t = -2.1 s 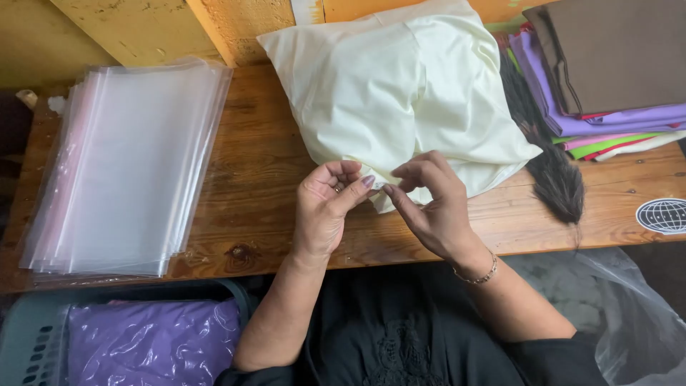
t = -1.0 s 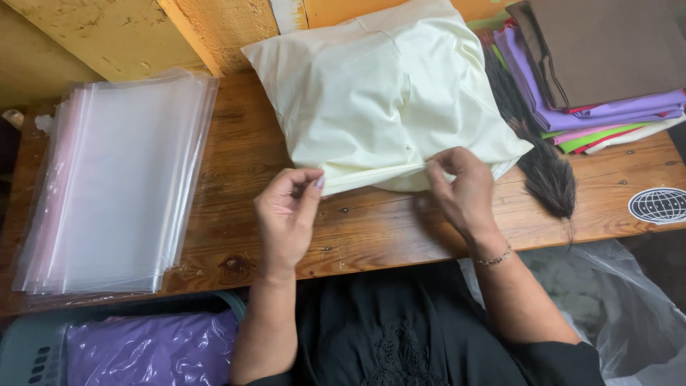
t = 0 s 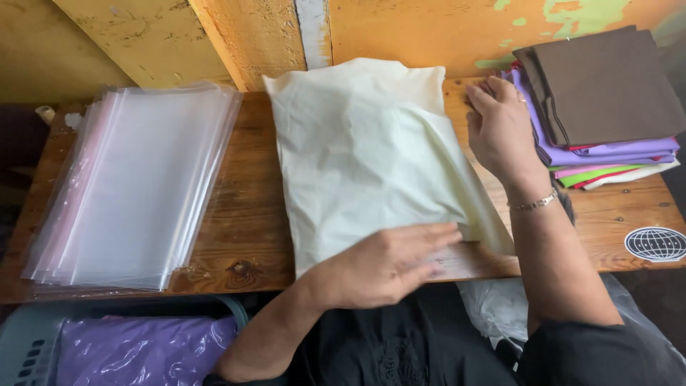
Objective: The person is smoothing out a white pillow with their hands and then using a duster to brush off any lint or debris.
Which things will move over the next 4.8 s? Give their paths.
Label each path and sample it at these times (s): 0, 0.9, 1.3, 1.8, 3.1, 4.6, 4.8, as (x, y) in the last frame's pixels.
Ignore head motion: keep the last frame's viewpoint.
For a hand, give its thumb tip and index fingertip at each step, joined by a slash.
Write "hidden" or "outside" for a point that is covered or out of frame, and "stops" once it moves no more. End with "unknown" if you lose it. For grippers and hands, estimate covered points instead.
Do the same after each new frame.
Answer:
white pillow: (377, 166) (380, 173) (406, 192) (402, 174) (368, 168) (398, 191) (397, 201)
left hand: (435, 267)/(465, 236) (367, 174)/(342, 149) (380, 181)/(373, 149) (398, 202)/(390, 174) (387, 187)/(383, 170) (388, 177)/(365, 130) (372, 149)/(355, 119)
right hand: (468, 114)/(465, 87) (402, 194)/(385, 162) (454, 184)/(467, 157) (422, 163)/(424, 139) (380, 192)/(375, 176) (415, 177)/(424, 145) (428, 197)/(422, 158)

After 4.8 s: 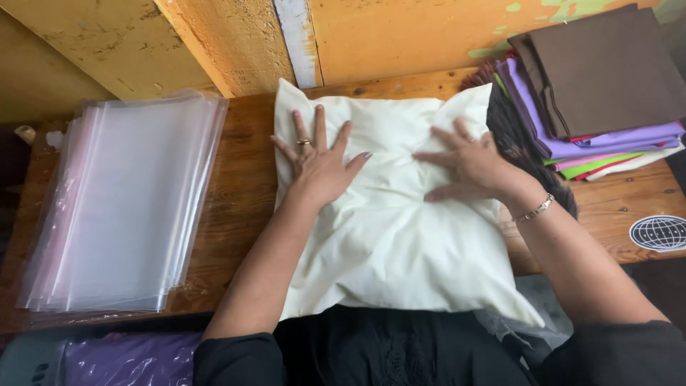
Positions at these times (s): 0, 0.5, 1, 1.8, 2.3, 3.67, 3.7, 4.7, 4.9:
white pillow: (394, 206) (398, 197) (386, 177) (377, 184) (366, 201) (400, 216) (400, 215) (379, 236) (380, 203)
left hand: (366, 154)/(347, 124) (318, 143)/(305, 146) (367, 173)/(327, 142) (386, 163)/(360, 124) (363, 177)/(341, 122) (368, 162)/(352, 167) (367, 161)/(348, 169) (384, 177)/(374, 155) (340, 136)/(324, 137)
right hand: (427, 200)/(419, 159) (460, 163)/(467, 123) (454, 178)/(455, 149) (409, 178)/(411, 142) (409, 229)/(384, 185) (414, 150)/(414, 139) (424, 142)/(422, 129) (391, 214)/(404, 172) (440, 167)/(447, 128)

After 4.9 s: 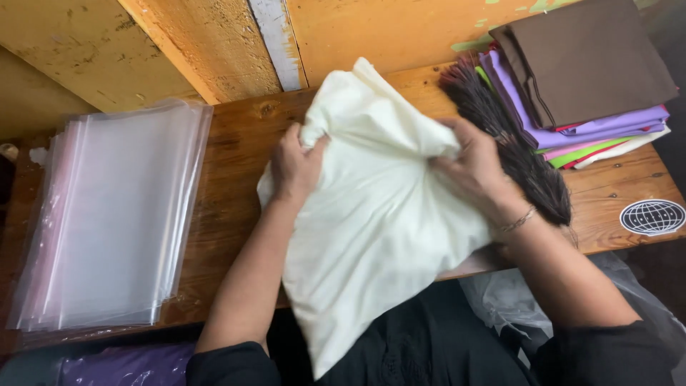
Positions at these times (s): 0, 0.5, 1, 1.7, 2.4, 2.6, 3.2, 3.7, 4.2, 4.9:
white pillow: (370, 204) (386, 215) (405, 183) (401, 178) (393, 177) (396, 173) (381, 180) (389, 206) (383, 212) (364, 204)
left hand: (325, 138)/(310, 141) (362, 184)/(336, 135) (370, 171)/(339, 137) (369, 212)/(340, 184) (308, 203)/(283, 201) (353, 194)/(333, 165) (346, 189)/(341, 181) (376, 155)/(365, 124) (368, 175)/(360, 132) (341, 136)/(314, 114)
right hand: (428, 164)/(432, 124) (371, 267)/(373, 213) (394, 187)/(410, 134) (379, 279)/(378, 224) (464, 217)/(459, 210) (447, 150)/(449, 111) (407, 172)/(411, 153) (399, 161)/(391, 129) (384, 175)/(374, 155) (380, 181)/(379, 153)

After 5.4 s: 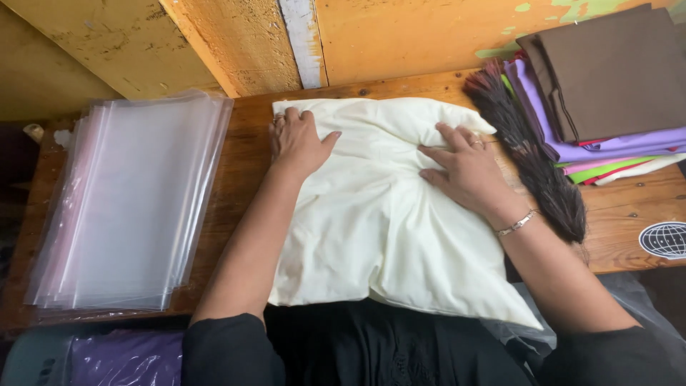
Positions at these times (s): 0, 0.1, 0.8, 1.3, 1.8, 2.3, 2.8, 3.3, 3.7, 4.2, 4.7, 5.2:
white pillow: (391, 209) (403, 209) (405, 211) (397, 220) (394, 229) (393, 218) (387, 190) (424, 212) (426, 211) (412, 218) (389, 222) (369, 206)
left hand: (338, 133)/(308, 118) (355, 160)/(338, 129) (361, 206)/(352, 198) (394, 150)/(378, 122) (388, 173)/(375, 140) (366, 160)/(348, 149) (309, 134)/(302, 151) (375, 161)/(355, 130) (387, 171)/(375, 148) (368, 189)/(343, 169) (370, 177)/(356, 135) (298, 147)/(287, 134)
right hand: (423, 174)/(421, 150) (437, 168)/(447, 139) (400, 232)/(390, 198) (410, 167)/(402, 142) (403, 177)/(405, 146) (419, 229)/(424, 181) (492, 143)/(493, 139) (404, 165)/(419, 129) (414, 125)/(429, 100) (433, 122)/(443, 101) (408, 152)/(406, 126) (471, 194)/(459, 153)

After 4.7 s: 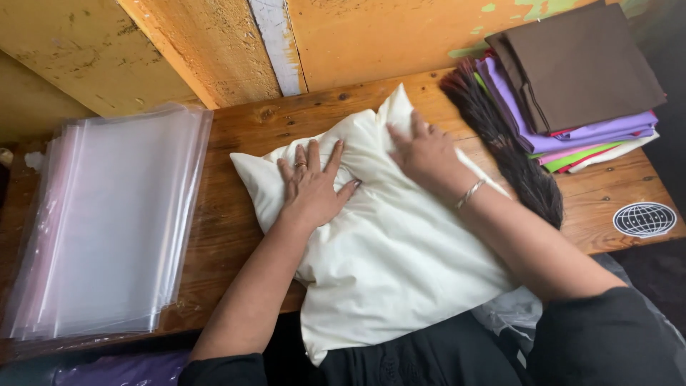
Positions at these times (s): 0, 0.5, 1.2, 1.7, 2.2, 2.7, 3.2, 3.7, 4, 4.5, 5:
white pillow: (377, 225) (357, 210) (364, 228) (374, 220) (373, 220) (371, 217) (368, 210) (368, 212) (376, 211) (372, 191) (365, 199)
left hand: (356, 182)/(340, 142) (282, 156)/(271, 144) (344, 160)/(330, 134) (342, 173)/(336, 142) (342, 161)/(327, 164) (361, 169)/(338, 132) (322, 153)/(308, 156) (319, 176)/(275, 151) (358, 194)/(335, 163) (367, 190)/(353, 167) (374, 237)/(368, 204)
right hand: (391, 155)/(388, 130) (454, 192)/(441, 153) (357, 207)/(344, 180) (379, 147)/(382, 116) (384, 131)/(397, 112) (393, 179)/(400, 143) (432, 203)/(463, 142) (464, 140)/(487, 103) (399, 245)/(397, 204) (408, 186)/(416, 152) (402, 195)/(395, 170)

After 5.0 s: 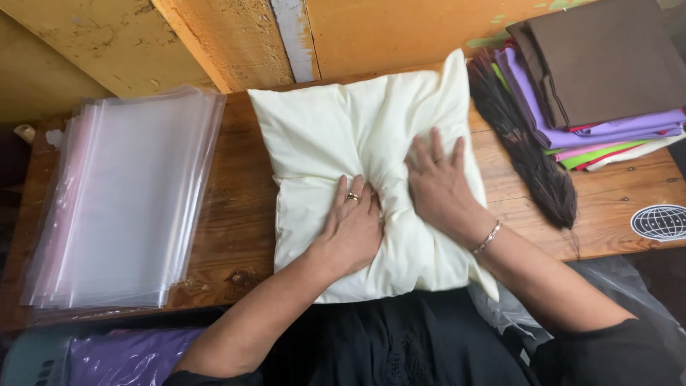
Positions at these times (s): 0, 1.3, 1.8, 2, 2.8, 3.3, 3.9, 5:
white pillow: (375, 188) (385, 189) (392, 190) (382, 208) (391, 187) (381, 171) (385, 168) (385, 154)
left hand: (382, 226)/(378, 192) (364, 150)/(371, 126) (368, 143)/(335, 105) (360, 155)/(350, 144) (346, 157)/(320, 127) (405, 218)/(400, 175) (337, 209)/(301, 170) (384, 216)/(354, 168)
right hand: (413, 184)/(407, 160) (386, 112)/(394, 89) (415, 119)/(426, 91) (372, 159)/(371, 129) (457, 172)/(477, 134) (427, 213)/(427, 179) (442, 219)/(448, 182) (415, 220)/(434, 164)

